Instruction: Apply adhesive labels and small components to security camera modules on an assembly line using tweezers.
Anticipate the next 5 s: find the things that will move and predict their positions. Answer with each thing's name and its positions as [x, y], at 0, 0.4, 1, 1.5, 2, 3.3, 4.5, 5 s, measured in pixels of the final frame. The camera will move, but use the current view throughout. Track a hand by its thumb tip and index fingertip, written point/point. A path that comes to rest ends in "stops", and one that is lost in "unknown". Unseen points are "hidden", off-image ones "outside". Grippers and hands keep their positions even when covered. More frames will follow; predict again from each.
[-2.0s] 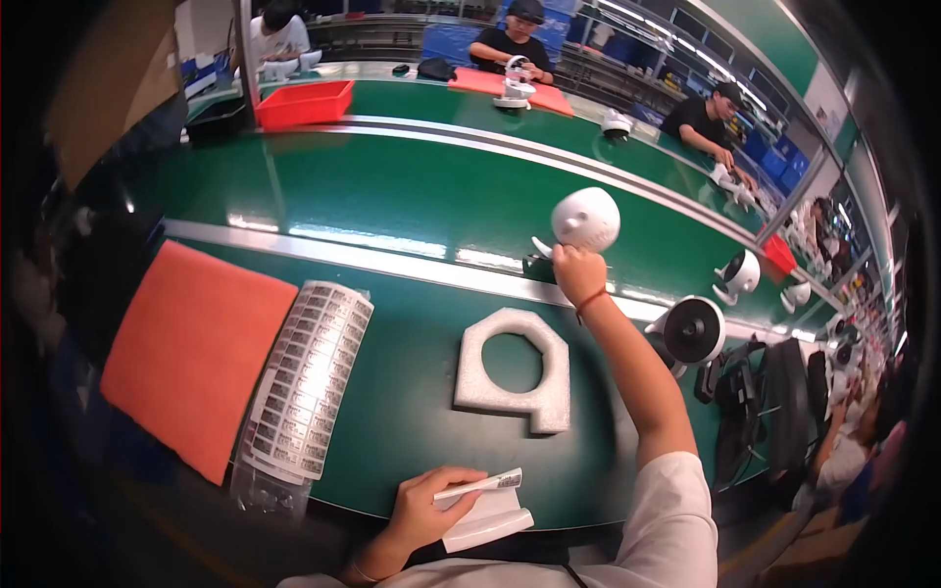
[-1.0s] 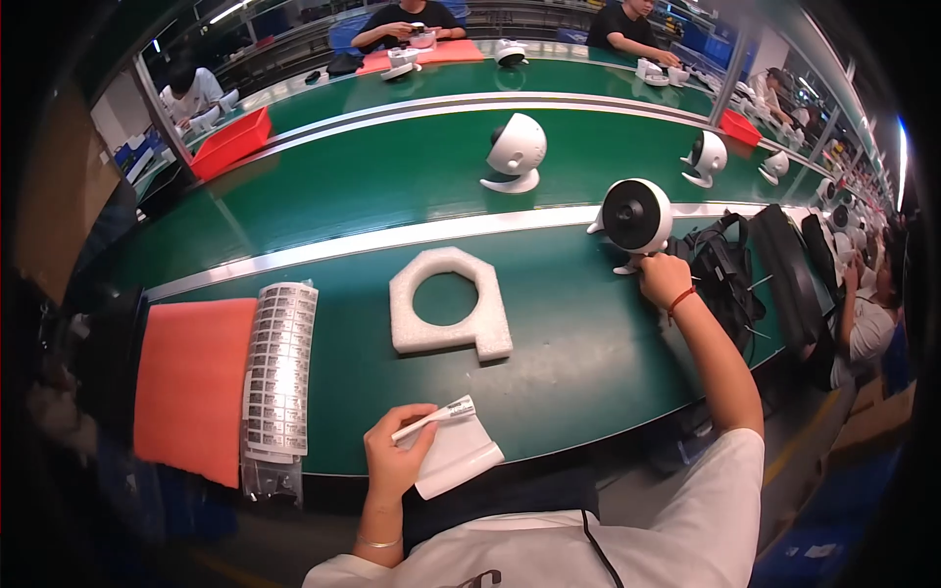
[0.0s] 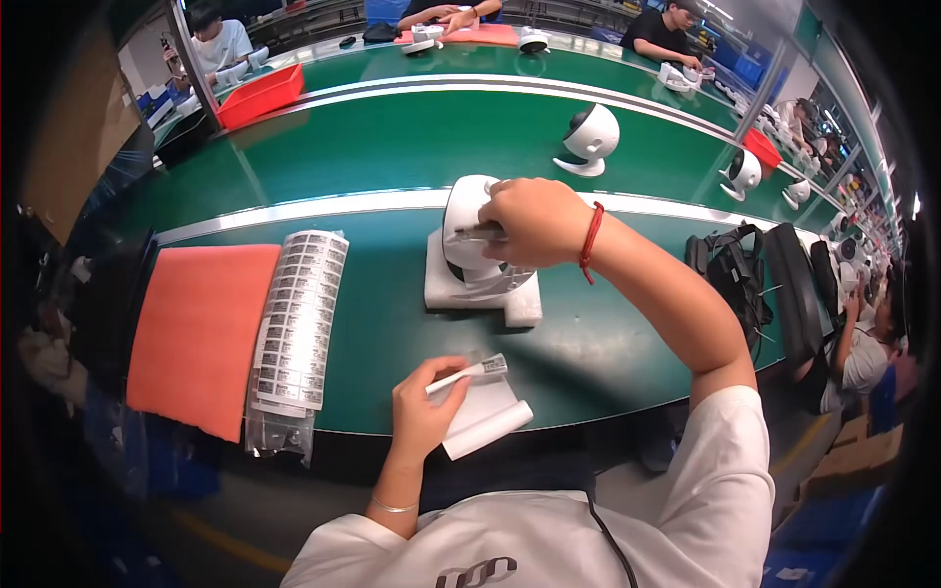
white dome camera with crescent base: [478, 232] [484, 234] [535, 220] [537, 218] stops
curled white label backing strip: [482, 406] [473, 407] [483, 352] [517, 366] [506, 326] [490, 307] [481, 311] [487, 320]
black tweezers: [478, 231] [525, 256] [567, 232] [570, 229] hidden [644, 264] [617, 284] [594, 302]
left hand: [467, 379]/[459, 364] [468, 368]/[430, 309] [498, 314]/[487, 255] [530, 328]/[499, 274] [514, 283]/[505, 272] [487, 277]/[461, 240] [472, 276]/[435, 228] [484, 293]/[456, 247]
right hand: [492, 248]/[500, 233] [497, 262]/[518, 237] [546, 231]/[560, 218] [547, 235]/[561, 217] [562, 281]/[579, 246] [652, 235]/[627, 259] [573, 284]/[586, 259] [555, 300]/[566, 284]

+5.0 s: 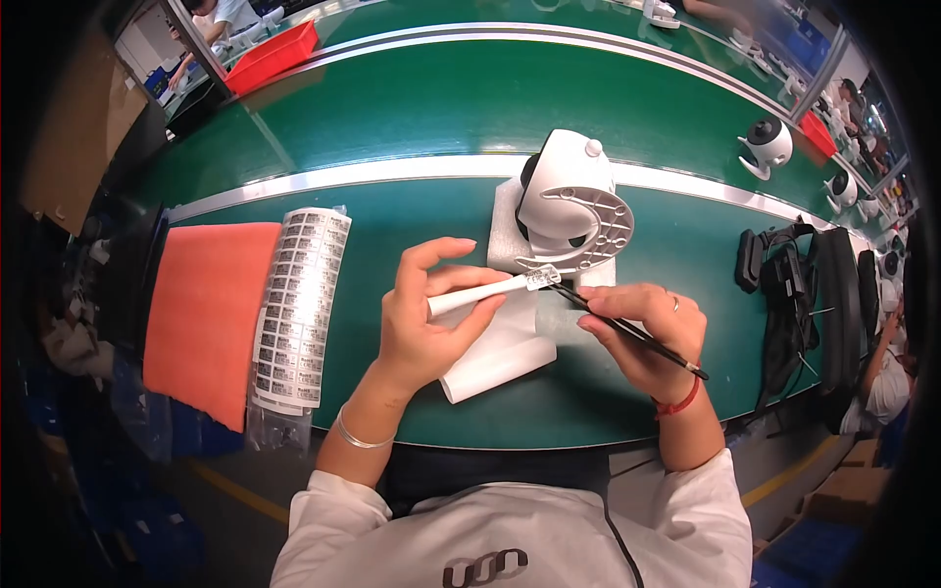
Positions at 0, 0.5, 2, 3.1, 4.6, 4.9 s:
curled white label backing strip: [496, 335] [487, 356] [502, 359] [508, 357] [506, 368] [507, 370]
black tweezers: [629, 329] [635, 346] [635, 336] [625, 336] [634, 298] [616, 307]
left hand: [496, 298]/[460, 244] [509, 322]/[506, 240] [524, 322]/[516, 235] [529, 323]/[532, 250] [530, 334]/[539, 266] [530, 332]/[538, 263]
right hand: [581, 318]/[597, 304] [605, 322]/[608, 312] [609, 318]/[606, 310] [619, 330]/[606, 307] [601, 292]/[601, 281] [597, 299]/[594, 281]

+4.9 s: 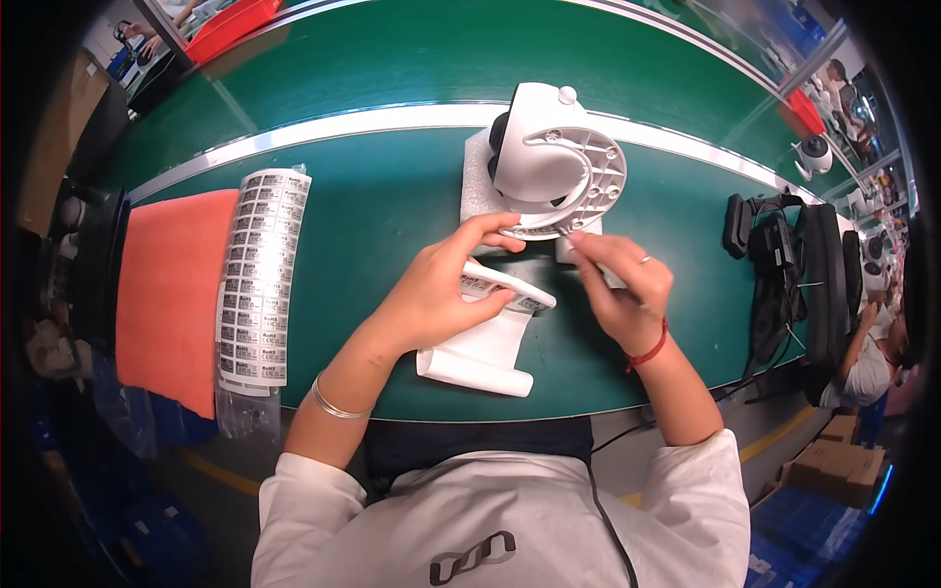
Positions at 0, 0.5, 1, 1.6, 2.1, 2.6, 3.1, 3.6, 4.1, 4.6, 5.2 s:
white dome camera with crescent base: [551, 157] [551, 157] [551, 125] [605, 44] [745, 20] stops
curled white label backing strip: [484, 337] [485, 331] [494, 324] [492, 328] [494, 308] [499, 310] [510, 312] [514, 314] [522, 297] [526, 306] [523, 325]
black tweezers: [603, 268] [659, 265] [607, 121] [576, 85] [574, 278] [593, 272] [591, 278] [591, 289] [591, 276] [610, 273] [610, 282]
left hand: [509, 294]/[516, 218] [508, 289]/[506, 201] [515, 285]/[508, 200] [515, 290]/[508, 204] [510, 263]/[498, 220] [496, 269]/[489, 216] [502, 273]/[499, 245] [500, 254]/[495, 226] [510, 273]/[507, 227] [505, 266]/[498, 233] [504, 271]/[497, 259]
right hand: [581, 258]/[579, 238] [626, 240]/[620, 226] [586, 146]/[614, 128] [584, 88]/[587, 73] [537, 274]/[537, 235] [556, 265]/[555, 255] [550, 274]/[557, 255] [544, 284]/[547, 242] [545, 279]/[551, 239] [557, 270]/[563, 228] [553, 280]/[561, 256]

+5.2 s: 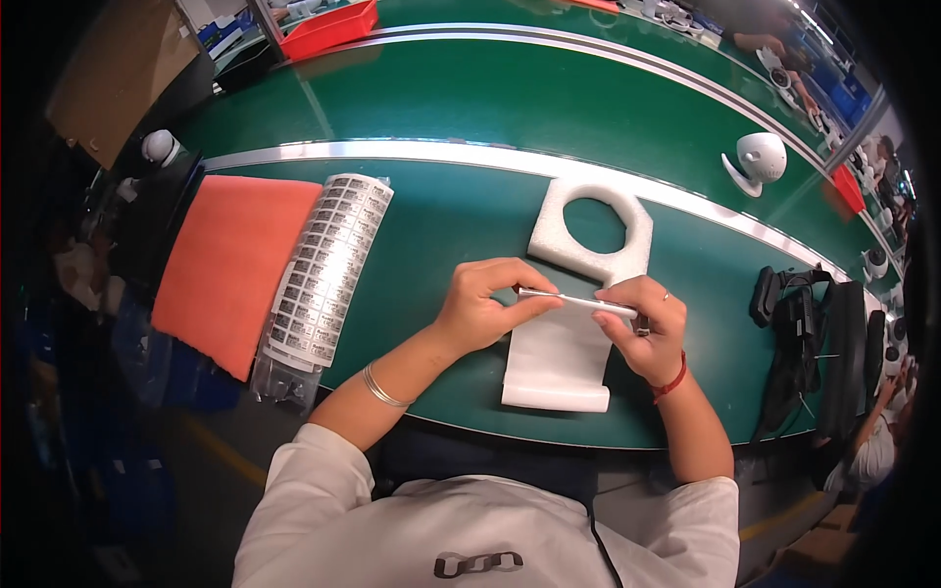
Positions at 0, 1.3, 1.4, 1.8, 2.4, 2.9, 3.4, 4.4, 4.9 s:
curled white label backing strip: [559, 351] [550, 368] [554, 366] [541, 365] [553, 351] [558, 365] [566, 356] [568, 343] [570, 341]
black tweezers: [640, 325] [623, 329] [625, 329] [617, 332] [621, 324] [605, 330] stops
left hand: [551, 302]/[547, 290] [571, 312]/[568, 306] [573, 313]/[571, 307] [571, 316]/[569, 305] [555, 294]/[552, 288] [559, 312]/[558, 306] [562, 314]/[560, 304] [561, 308]/[558, 300] [564, 307]/[557, 295]
right hand: [591, 317]/[601, 296] [594, 311]/[596, 311] [595, 314]/[599, 312] [590, 315]/[593, 313] [594, 311]/[599, 307] [583, 319]/[584, 313] [582, 321]/[584, 315] [587, 312]/[589, 308] [587, 311]/[590, 308]

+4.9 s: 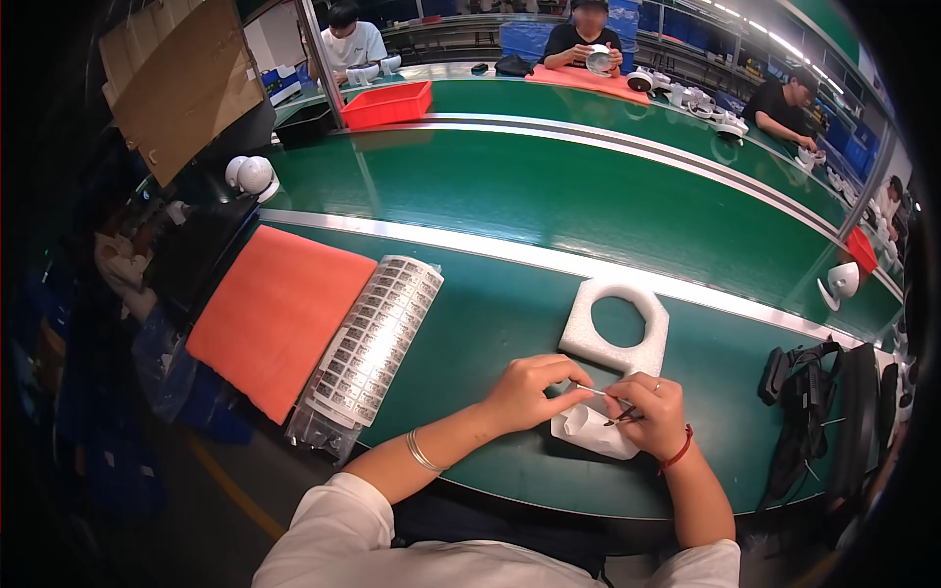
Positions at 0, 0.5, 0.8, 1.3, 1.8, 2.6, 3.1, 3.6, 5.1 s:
curled white label backing strip: [591, 423] [590, 430] [581, 411] [567, 437] [562, 437] [566, 438] [565, 437] [566, 439] [577, 420]
black tweezers: [625, 417] [627, 421] [640, 405] [636, 423] [634, 422] [644, 420] [648, 418] [648, 413] [660, 396]
left hand: [588, 394]/[583, 384] [588, 397]/[583, 390] [571, 370]/[567, 362] [578, 397]/[580, 388] [579, 398]/[584, 389] [577, 392]/[577, 385] [578, 391]/[576, 386] [577, 391]/[576, 386] [571, 383]/[580, 373]
right hand: [608, 398]/[611, 396] [607, 402]/[613, 399] [615, 388]/[620, 378] [607, 404]/[610, 398] [604, 403]/[608, 399] [608, 402]/[611, 401] [612, 399]/[616, 399] [611, 402]/[615, 397] [624, 386]/[626, 386]

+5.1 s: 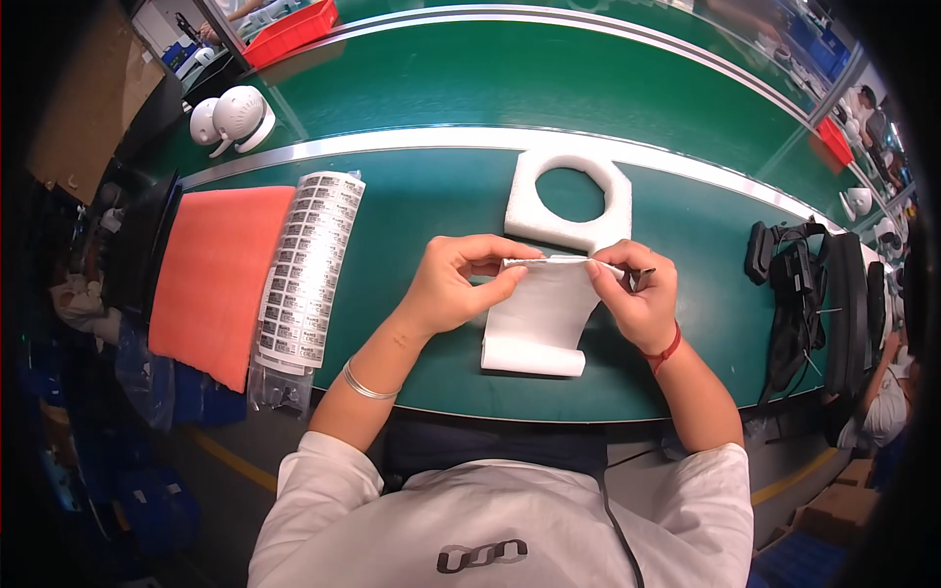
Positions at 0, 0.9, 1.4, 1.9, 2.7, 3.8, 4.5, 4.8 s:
white dome camera with crescent base: [241, 115] [241, 115] [241, 115] [241, 115] [449, 112] [587, 173] stops
curled white label backing strip: [540, 315] [531, 321] [508, 321] [441, 386] [480, 407] [547, 340] [559, 318] [555, 338]
black tweezers: [635, 276] [626, 281] [615, 272] [324, 142] [532, 74] [682, 315] [634, 327] [649, 316]
left hand: [524, 271]/[532, 258] [522, 256]/[530, 246] [498, 270]/[500, 259] [422, 352]/[415, 338] [465, 363]/[463, 347] [545, 286]/[547, 273] [537, 288]/[557, 276] [540, 296]/[564, 280]
right hand: [590, 268]/[592, 268] [586, 273]/[592, 272] [585, 274]/[588, 259] [333, 146]/[327, 136] [507, 116]/[519, 104] [650, 306]/[659, 292] [598, 322]/[604, 303] [609, 313]/[609, 295]

